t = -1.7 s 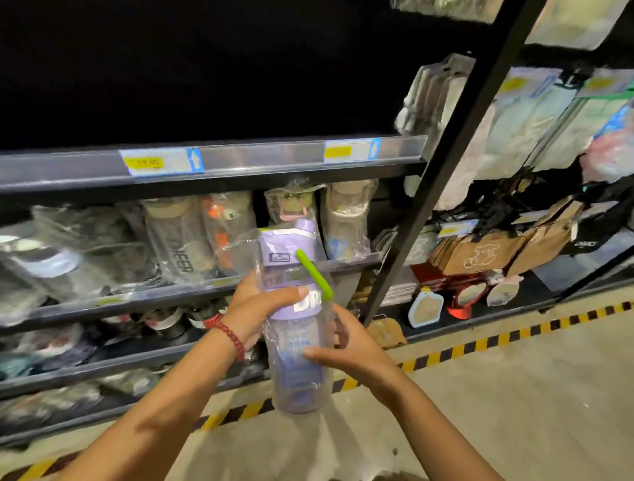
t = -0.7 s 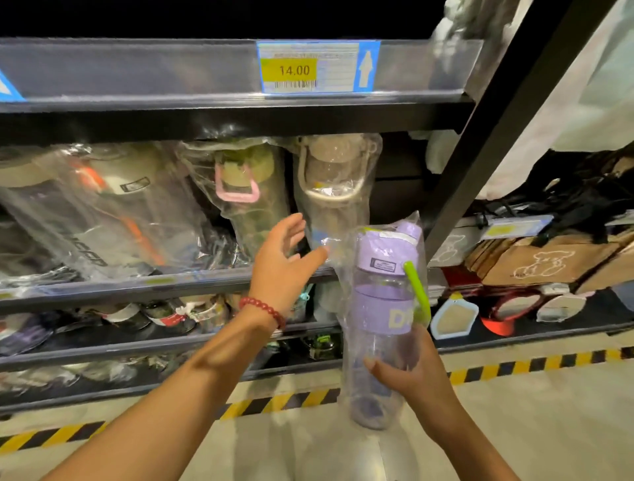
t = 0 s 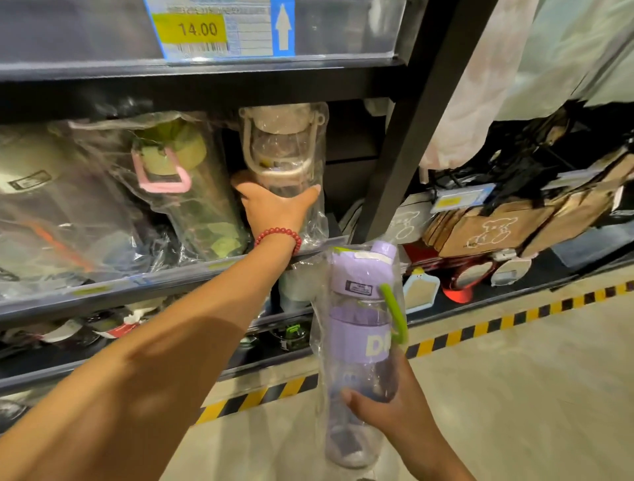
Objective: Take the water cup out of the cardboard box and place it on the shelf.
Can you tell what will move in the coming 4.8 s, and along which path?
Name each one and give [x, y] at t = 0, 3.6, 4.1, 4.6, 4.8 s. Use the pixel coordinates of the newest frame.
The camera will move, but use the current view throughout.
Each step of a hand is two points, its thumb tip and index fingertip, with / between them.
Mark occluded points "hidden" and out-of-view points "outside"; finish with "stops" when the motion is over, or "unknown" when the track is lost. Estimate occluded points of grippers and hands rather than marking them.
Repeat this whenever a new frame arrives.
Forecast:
lilac bottle with green strap: [359, 355] [266, 152] [265, 150] [252, 143] [252, 143]
clear bottle with beige lid and handle: [283, 181] hidden hidden [255, 331] [268, 313]
right hand: [334, 397]/[364, 322] [263, 178]/[294, 146] [246, 179]/[292, 149] [284, 201]/[312, 182] [298, 232]/[285, 242]

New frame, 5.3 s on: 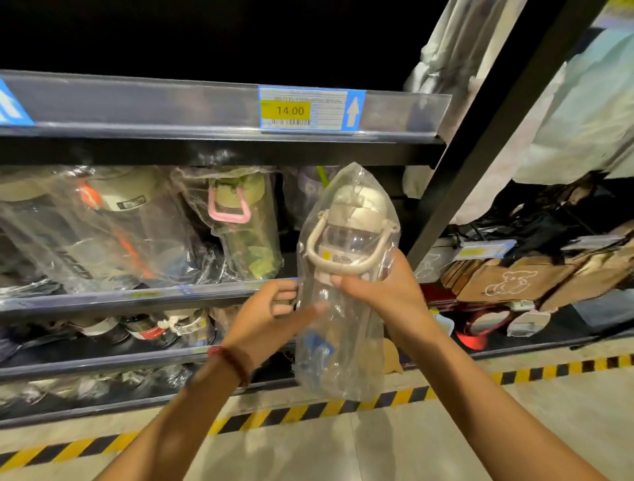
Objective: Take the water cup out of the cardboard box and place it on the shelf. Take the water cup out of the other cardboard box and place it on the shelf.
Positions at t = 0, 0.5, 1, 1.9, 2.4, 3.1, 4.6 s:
clear bottle with beige lid and handle: [345, 288] [339, 236] [318, 217] [326, 219] [317, 226] hidden hidden
left hand: [334, 310]/[315, 286] [242, 319]/[240, 282] [235, 316]/[237, 282] [237, 312]/[237, 279] [220, 300]/[206, 257] unknown
right hand: [326, 280]/[344, 239] [321, 239]/[359, 201] [301, 235]/[335, 199] [313, 229]/[346, 208] [314, 260]/[343, 235] outside outside

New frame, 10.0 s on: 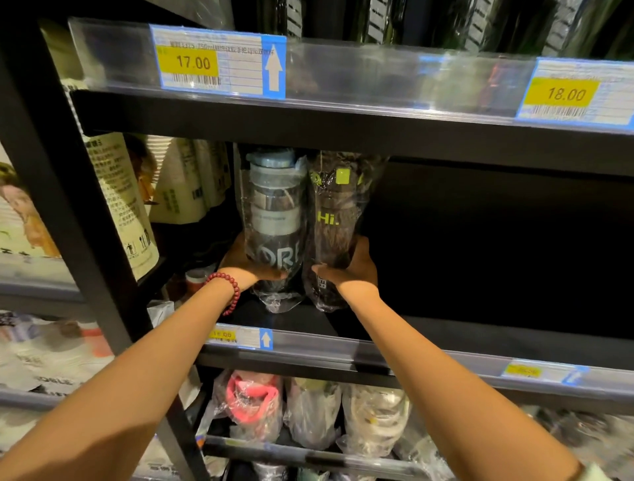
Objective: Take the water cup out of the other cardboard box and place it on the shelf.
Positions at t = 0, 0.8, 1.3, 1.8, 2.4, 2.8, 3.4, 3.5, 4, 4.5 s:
left hand: [254, 277]/[241, 269] [280, 278]/[234, 250] outside outside outside outside outside outside outside unknown
right hand: [312, 263]/[347, 238] [343, 272]/[361, 257] outside outside outside outside outside outside outside outside

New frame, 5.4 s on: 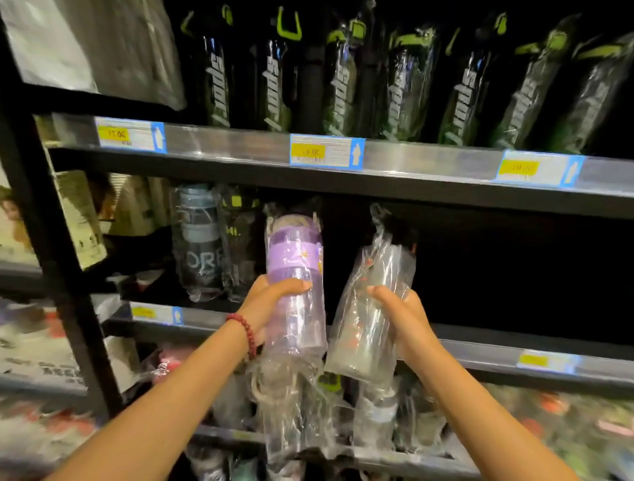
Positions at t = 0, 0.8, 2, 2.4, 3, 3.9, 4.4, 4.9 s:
purple bottle with patterned band: [295, 286] [309, 251] hidden [300, 248] [295, 243] hidden hidden hidden
smoky grey bottle with black lid: [374, 303] [377, 270] [351, 250] [346, 244] [353, 242] stops
left hand: [316, 287]/[300, 277] [328, 266]/[297, 240] unknown
right hand: [363, 288]/[371, 283] [374, 253]/[386, 258] [336, 279]/[371, 248] [331, 271]/[367, 243] [344, 279]/[377, 257] outside outside outside

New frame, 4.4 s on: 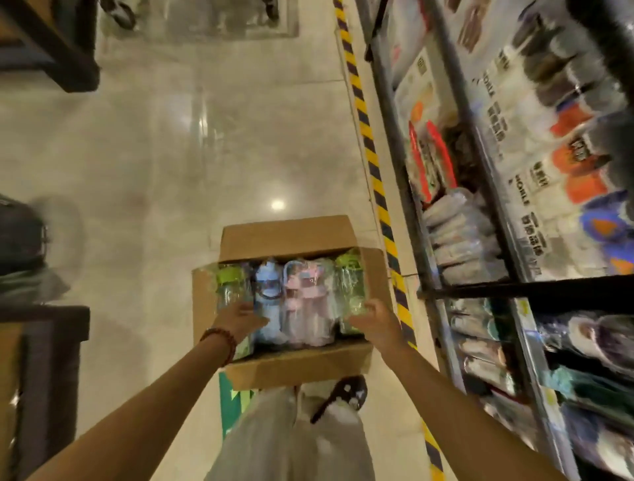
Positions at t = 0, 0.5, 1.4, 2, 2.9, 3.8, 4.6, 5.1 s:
large green bottle: [234, 303] [234, 303] [245, 307] [320, 236] hidden hidden hidden hidden
pink bottle with blue latch: [315, 303] [315, 303] [318, 306] [454, 296] hidden hidden hidden hidden
left hand: [265, 323]/[252, 311] [242, 329]/[210, 323] [260, 310]/[235, 311] [346, 261]/[318, 229] unknown
right hand: [340, 318]/[358, 305] [306, 305]/[320, 291] [303, 298]/[325, 284] [438, 285]/[477, 248] unknown

